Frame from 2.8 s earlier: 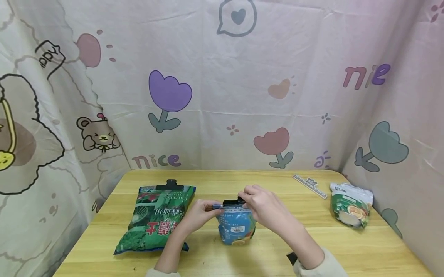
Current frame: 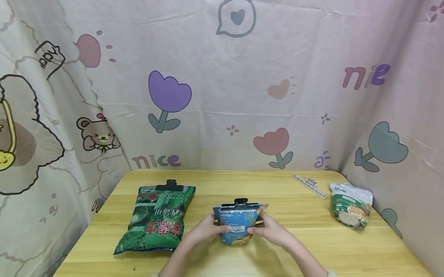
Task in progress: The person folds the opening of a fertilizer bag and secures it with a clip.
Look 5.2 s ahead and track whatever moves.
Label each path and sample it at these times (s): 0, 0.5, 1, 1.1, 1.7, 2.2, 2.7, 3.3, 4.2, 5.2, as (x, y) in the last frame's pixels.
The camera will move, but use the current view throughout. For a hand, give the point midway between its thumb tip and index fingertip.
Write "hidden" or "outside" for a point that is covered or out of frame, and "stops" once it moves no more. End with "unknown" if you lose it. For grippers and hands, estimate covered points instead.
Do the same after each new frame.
blue fertilizer pouch: (237, 225) (237, 221) (237, 215) (238, 214) (238, 210) (237, 209) (237, 212) (238, 213) (243, 211) (243, 211)
black bag clip: (241, 204) (241, 198) (240, 190) (240, 189) (239, 184) (239, 184) (236, 190) (236, 193) (241, 191) (241, 191)
left hand: (225, 224) (222, 216) (222, 211) (222, 212) (221, 215) (222, 215) (225, 216) (225, 215) (232, 212) (231, 212)
right hand: (245, 226) (244, 220) (242, 216) (242, 216) (242, 214) (244, 212) (243, 215) (242, 216) (248, 212) (250, 211)

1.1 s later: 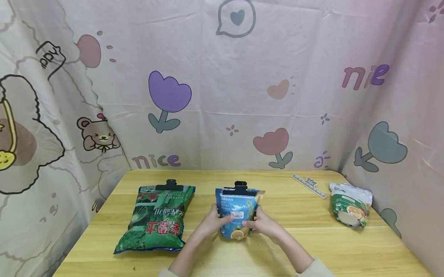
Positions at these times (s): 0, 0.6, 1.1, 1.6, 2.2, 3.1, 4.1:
left hand: (222, 212) (221, 215) (222, 215) (225, 216) (225, 214) (232, 212) (231, 211)
right hand: (241, 216) (242, 214) (243, 212) (242, 215) (242, 216) (248, 212) (249, 211)

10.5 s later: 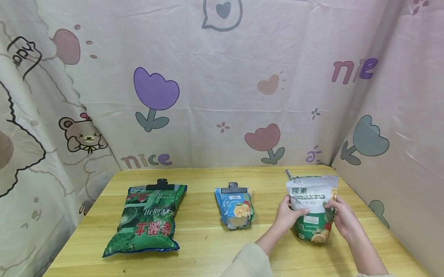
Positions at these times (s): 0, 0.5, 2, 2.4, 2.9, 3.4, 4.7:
green and white fertilizer pouch: (313, 208) (310, 208) (301, 203) (301, 202) (302, 201) (300, 201) (299, 208)
left hand: (302, 205) (300, 204) (288, 189) (287, 189) (290, 186) (292, 188) (295, 192)
right hand: (325, 200) (323, 203) (321, 185) (320, 183) (328, 182) (306, 191) (305, 193)

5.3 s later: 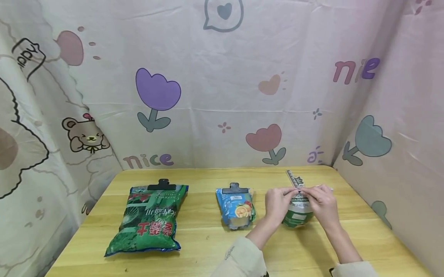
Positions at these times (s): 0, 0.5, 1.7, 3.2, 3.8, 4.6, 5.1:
left hand: (296, 191) (295, 193) (293, 192) (291, 195) (302, 199) stops
right hand: (300, 194) (307, 196) (316, 194) (323, 193) (307, 200) stops

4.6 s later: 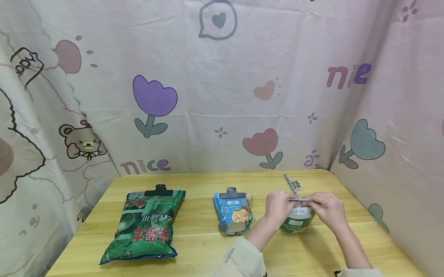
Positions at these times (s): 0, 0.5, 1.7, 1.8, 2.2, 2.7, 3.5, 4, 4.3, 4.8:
right hand: (304, 203) (307, 203) (302, 203) (303, 202) (307, 202) (307, 200) (313, 199) (314, 200) (312, 199) (302, 205)

